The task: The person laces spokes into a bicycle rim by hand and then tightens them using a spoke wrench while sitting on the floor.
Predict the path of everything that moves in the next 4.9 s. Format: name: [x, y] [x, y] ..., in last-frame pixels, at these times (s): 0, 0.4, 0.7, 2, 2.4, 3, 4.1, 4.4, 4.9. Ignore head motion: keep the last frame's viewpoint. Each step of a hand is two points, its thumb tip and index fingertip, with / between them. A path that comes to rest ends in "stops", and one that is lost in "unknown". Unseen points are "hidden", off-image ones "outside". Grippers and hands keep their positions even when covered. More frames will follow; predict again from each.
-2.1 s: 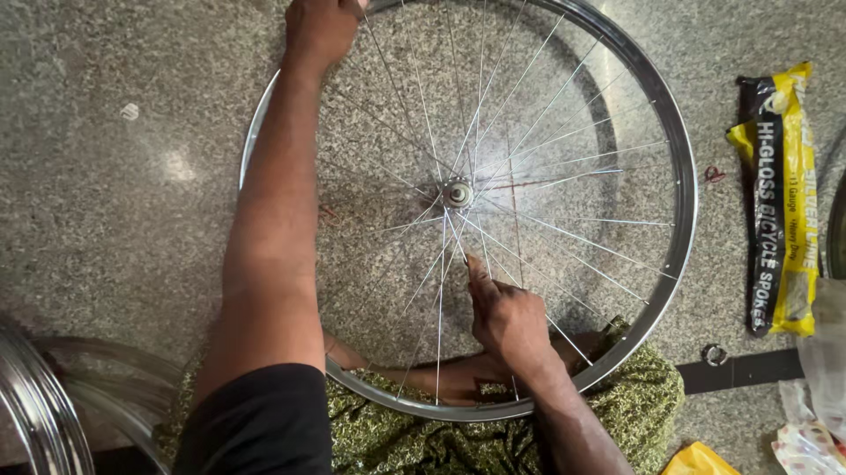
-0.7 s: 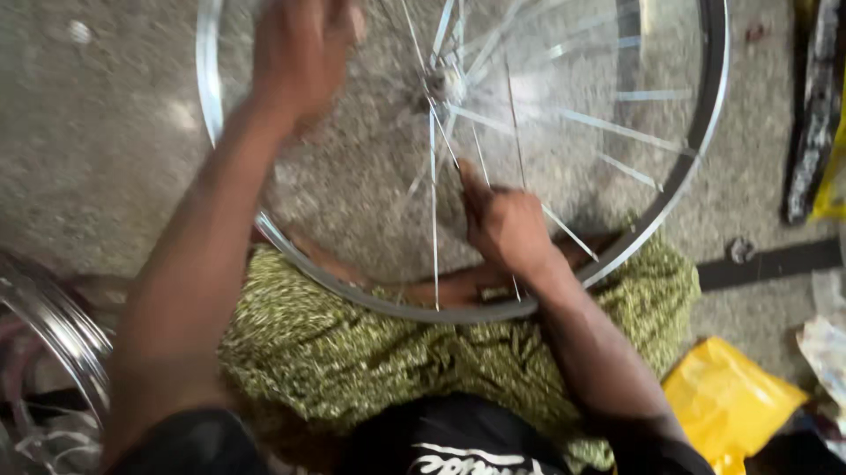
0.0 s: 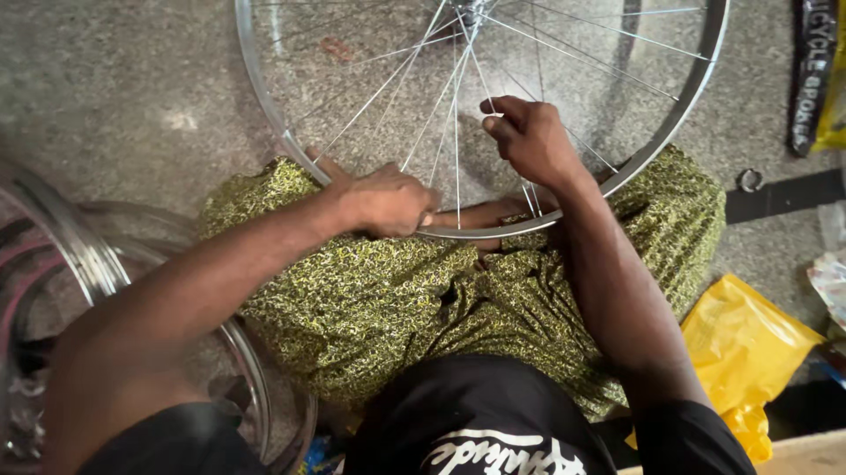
silver spoked bicycle wheel: [476, 20] [470, 10] [475, 7] outside outside stops
left hand: [416, 216]/[414, 214] [416, 216]/[405, 219] [472, 149]/[479, 133] [498, 141]/[490, 152] [492, 125]/[491, 132] [495, 125]/[492, 132] [490, 129]/[489, 134] [491, 129]/[488, 135] [482, 138]/[474, 142]
right hand: [488, 120]/[485, 108] [480, 134]/[479, 120] [485, 132]/[479, 123] [567, 141]/[572, 132] [519, 160]/[519, 152] [502, 152]/[509, 150] [500, 151]/[510, 149] [500, 149]/[511, 144] [491, 152]/[494, 153]

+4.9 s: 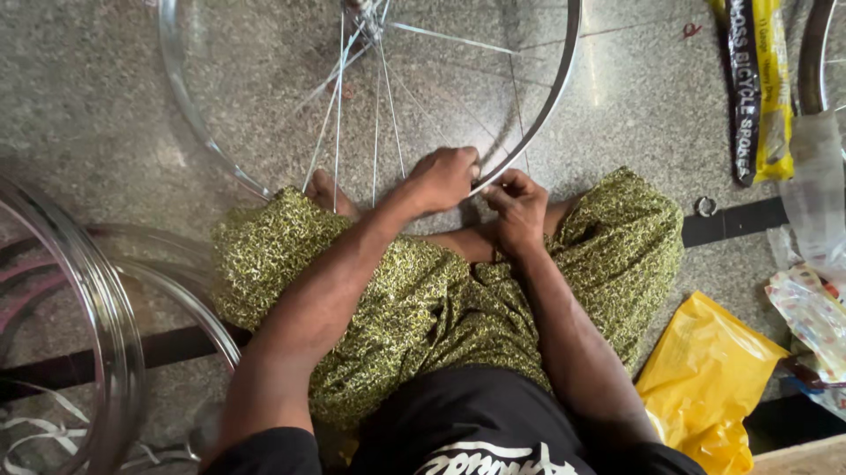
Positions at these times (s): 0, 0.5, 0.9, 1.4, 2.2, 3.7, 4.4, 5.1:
silver spoked bicycle wheel: [370, 24] [371, 26] [371, 25] [369, 26] [372, 27] [361, 23] [350, 20] [344, 16]
handful of small metal spoke nipples: hidden hidden hidden hidden hidden [492, 201] [528, 185] [522, 163]
left hand: [477, 172]/[470, 176] [484, 170]/[468, 184] [480, 172]/[468, 180] [473, 173]/[465, 173] [481, 170]/[474, 173] [468, 167]/[451, 183] [432, 187]/[427, 193] [407, 62]/[393, 68]
right hand: [486, 185]/[489, 186] [483, 191]/[487, 190] [482, 190]/[485, 188] [482, 188]/[485, 184] [483, 190]/[488, 183] [522, 164]/[487, 175] [533, 193]/[526, 158] [555, 148]/[524, 134]

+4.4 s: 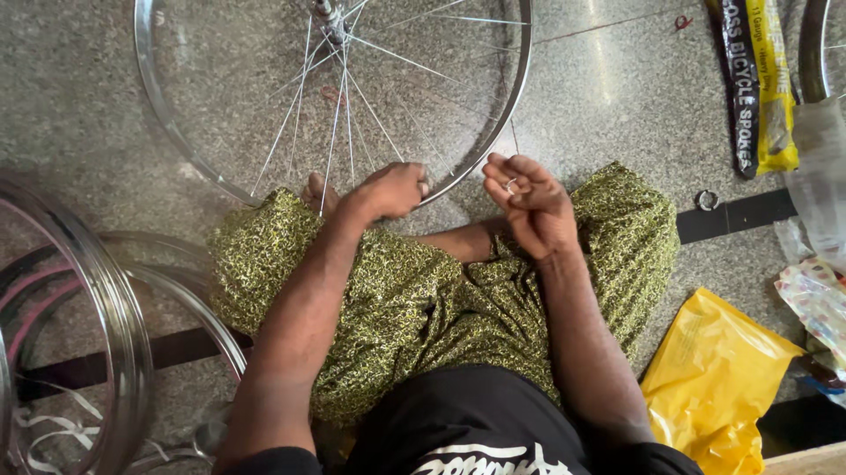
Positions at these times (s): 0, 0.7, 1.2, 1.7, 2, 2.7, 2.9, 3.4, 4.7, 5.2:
silver spoked bicycle wheel: [334, 29] [329, 25] [320, 20] [316, 11] [321, 13] [336, 24] [338, 15] [346, 18] stops
handful of small metal spoke nipples: [512, 186] [507, 164] [505, 162] [503, 159] hidden hidden hidden hidden hidden hidden
left hand: [420, 190]/[416, 196] [391, 68]/[380, 74] [365, 27]/[367, 23] [342, 10]/[354, 15] [382, 73]/[385, 67] [429, 159]/[427, 159] [439, 148]/[434, 150] [466, 139]/[452, 139] [461, 143]/[450, 146] [460, 148]/[443, 144]
right hand: [516, 194]/[508, 159] [538, 149]/[509, 136] [515, 153]/[508, 148] [548, 133]/[504, 127] [517, 143]/[508, 135] [497, 154]/[495, 151] [477, 174]/[475, 169] [472, 174]/[477, 170] [470, 174]/[476, 171] [466, 174]/[470, 170]

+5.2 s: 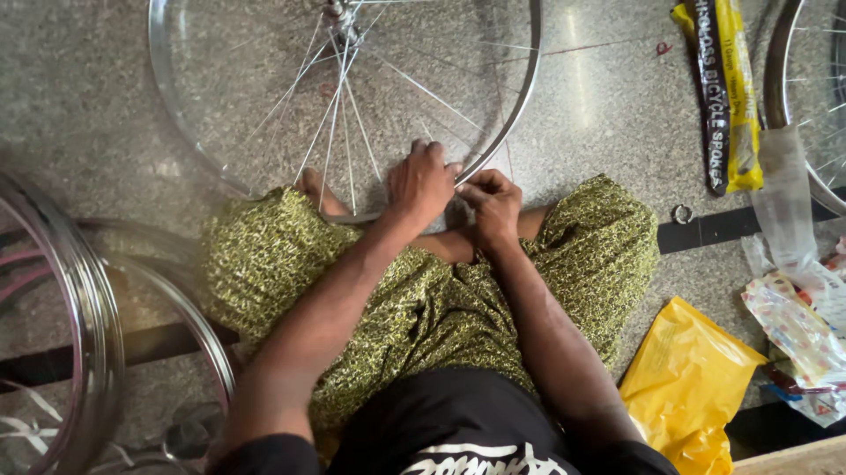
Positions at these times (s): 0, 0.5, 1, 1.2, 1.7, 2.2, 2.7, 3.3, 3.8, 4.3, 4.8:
left hand: [459, 161]/[441, 156] [460, 165]/[446, 174] [465, 165]/[453, 166] [464, 166]/[457, 166] [460, 167]/[449, 176] [456, 167]/[445, 176] [446, 176]/[444, 176] [448, 185]/[439, 193] [408, 192]/[393, 192] [436, 146]/[434, 146] [461, 158]/[459, 164]
right hand: [464, 186]/[468, 183] [466, 184]/[470, 180] [466, 185]/[469, 181] [466, 183]/[471, 180] [466, 188]/[469, 182] [463, 186]/[465, 184] [514, 171]/[509, 156] [515, 166]/[513, 151] [507, 161]/[506, 154] [493, 163]/[490, 160] [481, 186]/[479, 176]

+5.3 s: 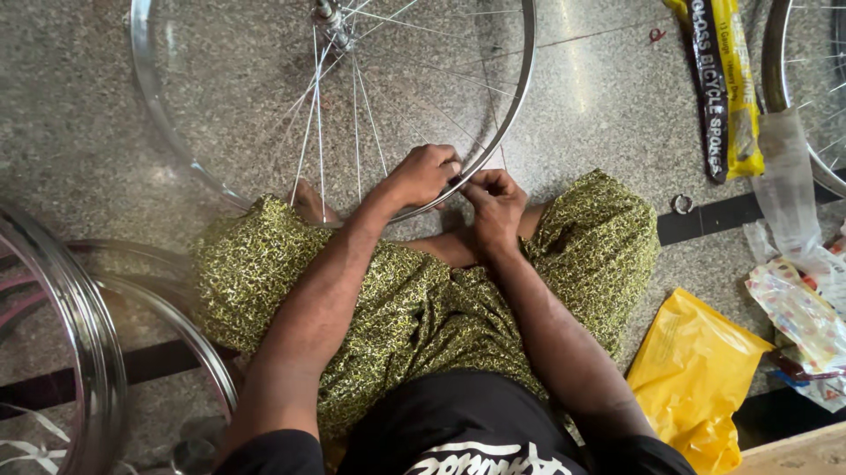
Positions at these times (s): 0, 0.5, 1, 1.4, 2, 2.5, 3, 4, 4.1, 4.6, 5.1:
silver spoked bicycle wheel: [334, 26] [335, 32] [332, 27] [330, 28] [334, 25] [334, 26] [342, 29] [353, 33] [350, 27] [346, 11] outside
left hand: [459, 165]/[457, 172] [461, 165]/[460, 172] [458, 166]/[456, 171] [458, 163]/[445, 176] [457, 168]/[449, 172] [460, 168]/[446, 178] [456, 171]/[443, 183] [453, 188]/[437, 201] [430, 193]/[422, 204] [416, 195]/[409, 199] [378, 28]/[369, 30]
right hand: [465, 185]/[471, 182] [467, 186]/[475, 182] [463, 181]/[472, 175] [460, 182]/[461, 182] [460, 189]/[461, 186] [461, 188]/[462, 187] [500, 172]/[494, 164] [537, 136]/[538, 135] [539, 125]/[539, 121] [532, 107]/[531, 108] [488, 112]/[492, 117]

